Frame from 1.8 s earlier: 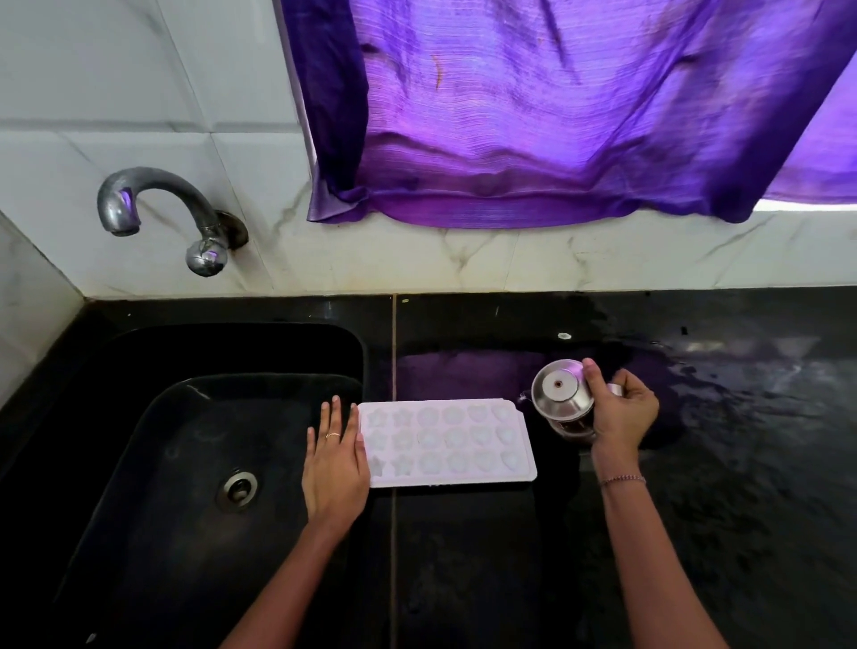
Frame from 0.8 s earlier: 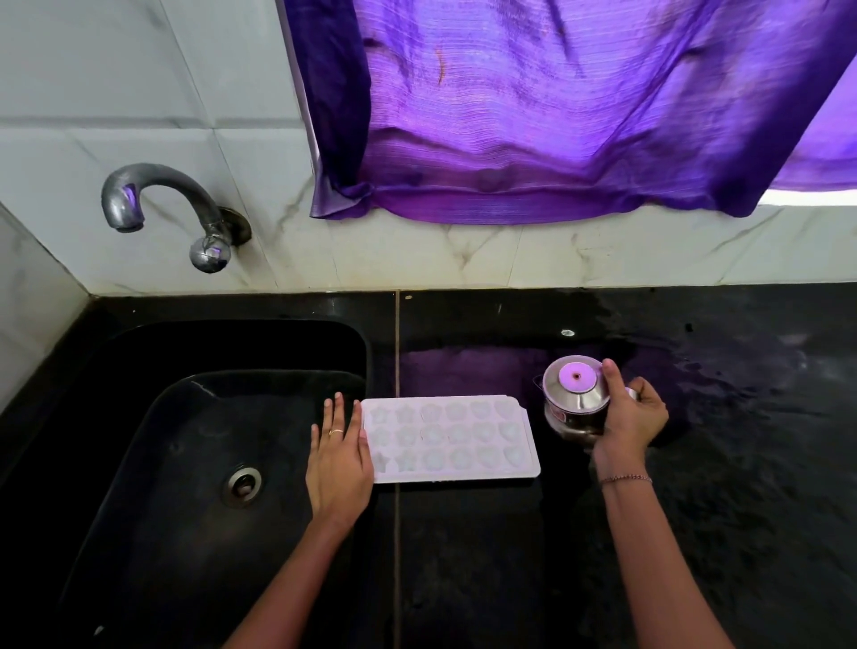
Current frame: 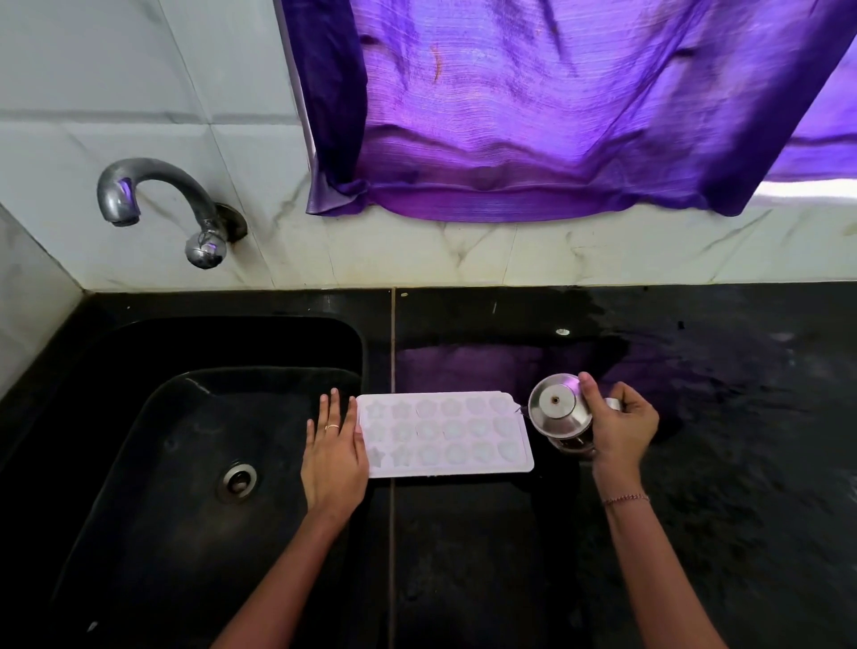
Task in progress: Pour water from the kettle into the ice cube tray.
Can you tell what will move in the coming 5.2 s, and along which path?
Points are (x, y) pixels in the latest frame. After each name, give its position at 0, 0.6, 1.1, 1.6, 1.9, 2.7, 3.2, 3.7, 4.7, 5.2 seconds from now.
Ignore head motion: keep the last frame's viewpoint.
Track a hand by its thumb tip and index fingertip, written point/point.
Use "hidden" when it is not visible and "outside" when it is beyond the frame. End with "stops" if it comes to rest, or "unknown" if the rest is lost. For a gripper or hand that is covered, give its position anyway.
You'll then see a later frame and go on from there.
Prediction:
small steel kettle: (564, 412) (567, 411) (555, 408) (535, 410) (534, 409) (519, 402) (507, 404) (505, 405) (476, 400) (476, 400)
right hand: (581, 375)/(606, 412) (587, 376)/(608, 413) (575, 371)/(601, 409) (550, 372)/(570, 403) (546, 372)/(567, 405) (535, 362)/(564, 401) (519, 365)/(548, 402) (518, 365)/(543, 401) (485, 359)/(512, 394) (482, 361)/(506, 394)

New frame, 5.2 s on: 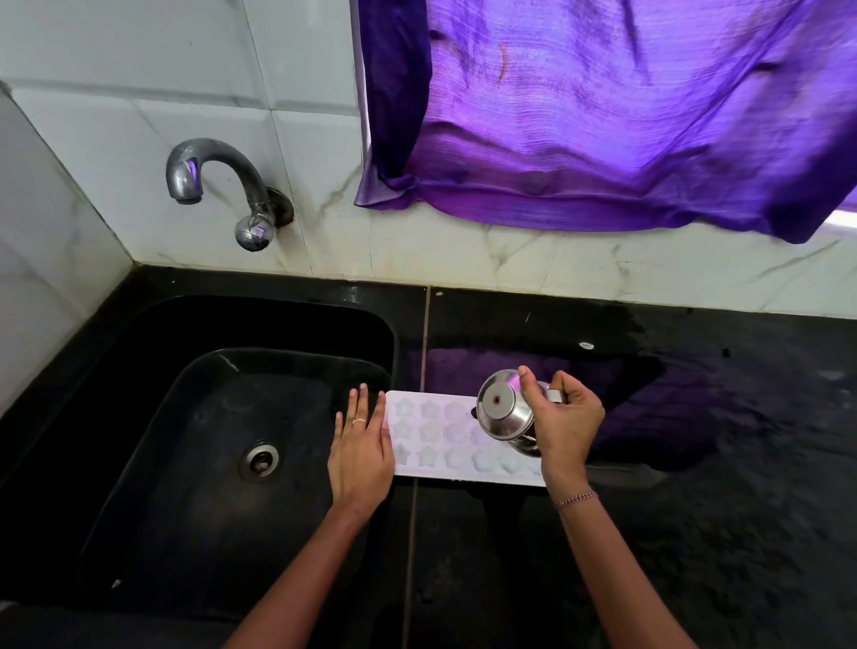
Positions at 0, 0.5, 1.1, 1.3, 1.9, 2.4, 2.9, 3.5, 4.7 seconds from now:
small steel kettle: (512, 409) (507, 405) (483, 409) (486, 406) (470, 395) (454, 389) (458, 392) (465, 419) (463, 434)
left hand: (380, 420)/(375, 388) (380, 419)/(375, 388) (380, 420)/(375, 387) (379, 421)/(374, 388) (380, 419)/(376, 387) (380, 420)/(376, 387) (378, 420)/(375, 387) (377, 440)/(375, 403) (377, 462)/(377, 425)
right hand: (522, 370)/(544, 407) (523, 363)/(546, 401) (503, 365)/(525, 402) (508, 365)/(527, 398) (488, 353)/(512, 386) (465, 350)/(496, 381) (470, 354)/(496, 385) (480, 382)/(506, 417) (480, 399)/(510, 434)

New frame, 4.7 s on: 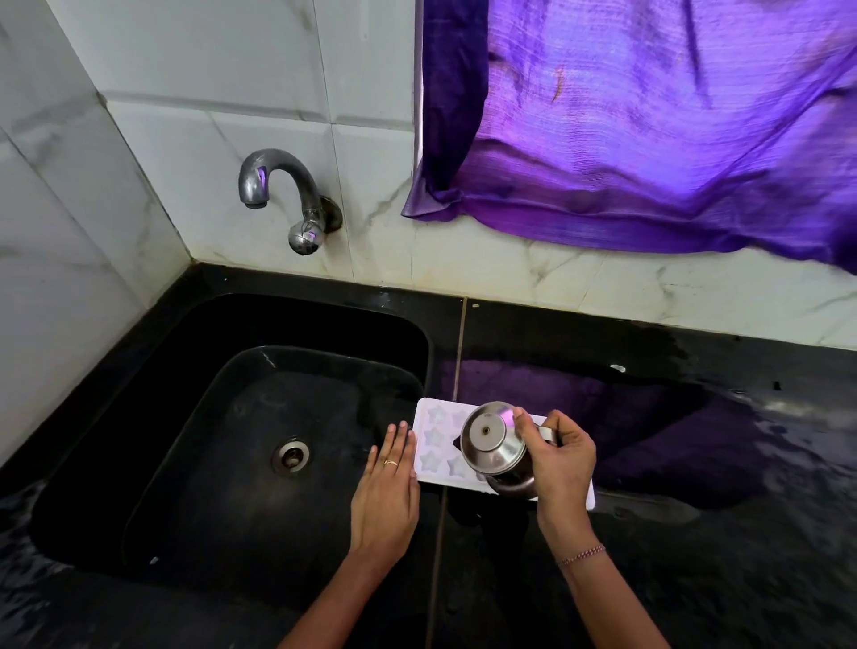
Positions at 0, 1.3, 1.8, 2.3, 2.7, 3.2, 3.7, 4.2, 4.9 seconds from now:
small steel kettle: (498, 446) (523, 452) (540, 456) (560, 463) (557, 460) (565, 460) (587, 470) (586, 470) (608, 473)
right hand: (517, 412)/(547, 450) (533, 421)/(563, 459) (562, 424)/(591, 466) (579, 433)/(606, 475) (574, 432)/(601, 475) (588, 430)/(612, 471) (608, 442)/(632, 487) (600, 446)/(620, 484) (635, 445)/(661, 490)

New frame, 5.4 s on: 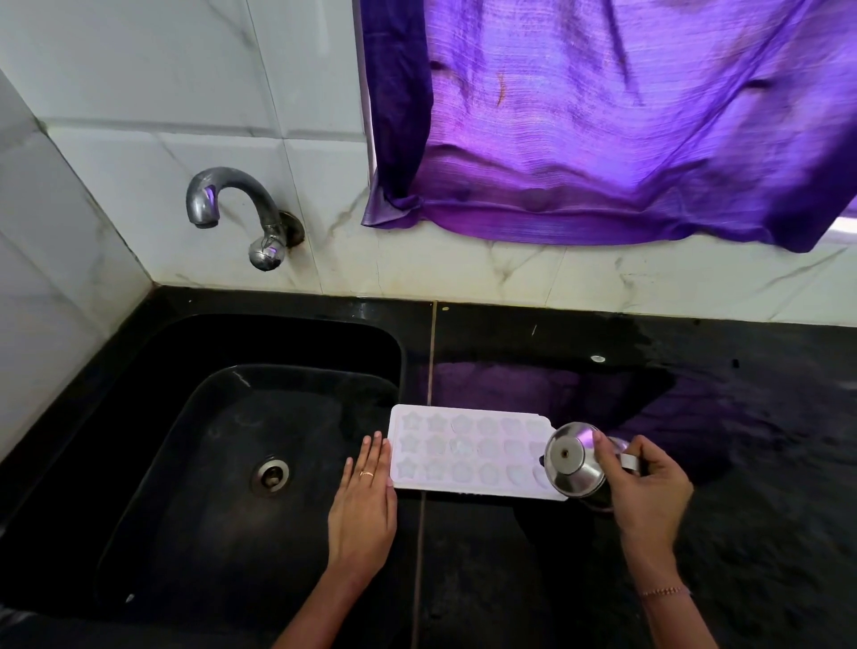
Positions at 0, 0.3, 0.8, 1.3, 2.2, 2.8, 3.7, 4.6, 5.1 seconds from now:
small steel kettle: (581, 463) (580, 461) (591, 465) (606, 470) (607, 469) (513, 438) (467, 362) stops
left hand: (384, 479)/(381, 441) (386, 478)/(381, 441) (386, 478)/(382, 441) (385, 478)/(382, 442) (386, 477)/(381, 441) (473, 414)/(481, 407) (455, 336)/(455, 334) (398, 382)/(392, 368) (384, 449)/(387, 437)
right hand: (596, 436)/(617, 473) (592, 438)/(607, 467) (617, 436)/(643, 477) (628, 444)/(655, 489) (635, 440)/(658, 484) (546, 403)/(570, 441) (485, 332)/(484, 324) (543, 384)/(551, 375) (563, 462)/(559, 461)

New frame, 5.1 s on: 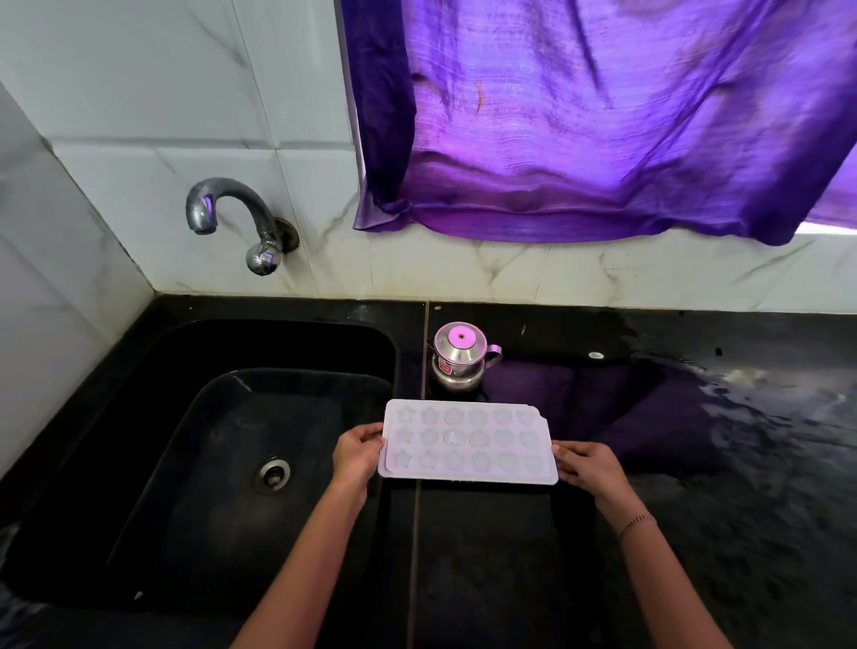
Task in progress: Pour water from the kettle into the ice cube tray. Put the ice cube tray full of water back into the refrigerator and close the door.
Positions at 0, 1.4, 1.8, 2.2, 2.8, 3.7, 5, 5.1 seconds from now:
white ice cube tray: (467, 442) (245, 610) outside outside outside hidden hidden hidden
left hand: (380, 442)/(383, 431) outside outside outside unknown
right hand: (553, 450)/(549, 449) (363, 532)/(361, 521) outside/(242, 634) outside outside unknown

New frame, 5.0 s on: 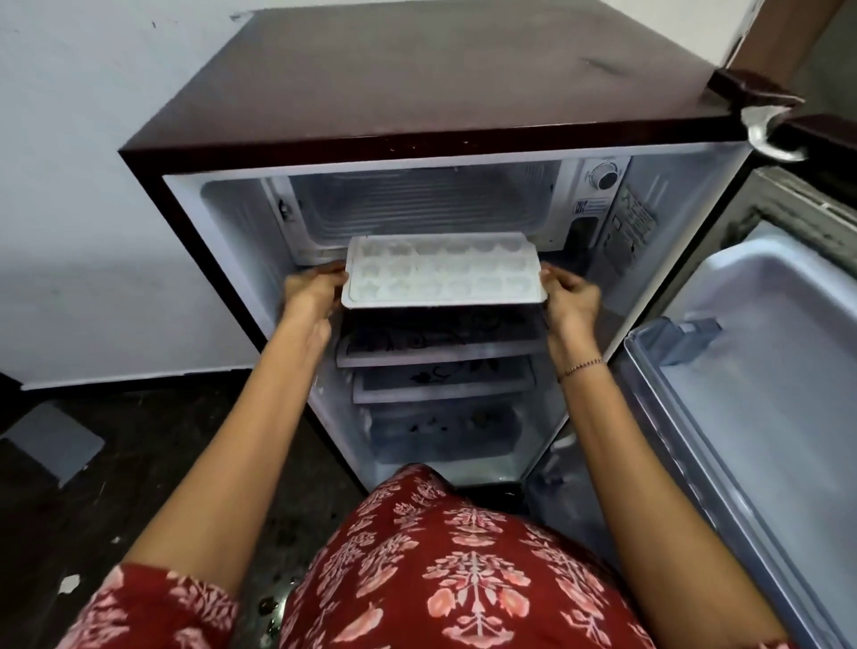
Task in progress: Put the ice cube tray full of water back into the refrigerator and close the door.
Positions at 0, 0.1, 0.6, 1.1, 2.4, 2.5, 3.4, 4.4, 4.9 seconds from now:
white ice cube tray: (443, 270) (442, 251) (435, 225) (433, 216) (428, 201) stops
left hand: (349, 277)/(346, 264) (352, 262)/(349, 249) (348, 227)/(348, 219) (394, 227)/(362, 203) (409, 222)/(375, 188) (410, 231)/(373, 198) (429, 566)/(371, 479) unknown
right hand: (540, 274)/(541, 268) (537, 250)/(538, 246) (520, 221)/(524, 217) (493, 218)/(516, 191) (453, 217)/(458, 184) (453, 227)/(459, 193) (512, 535)/(525, 448) unknown

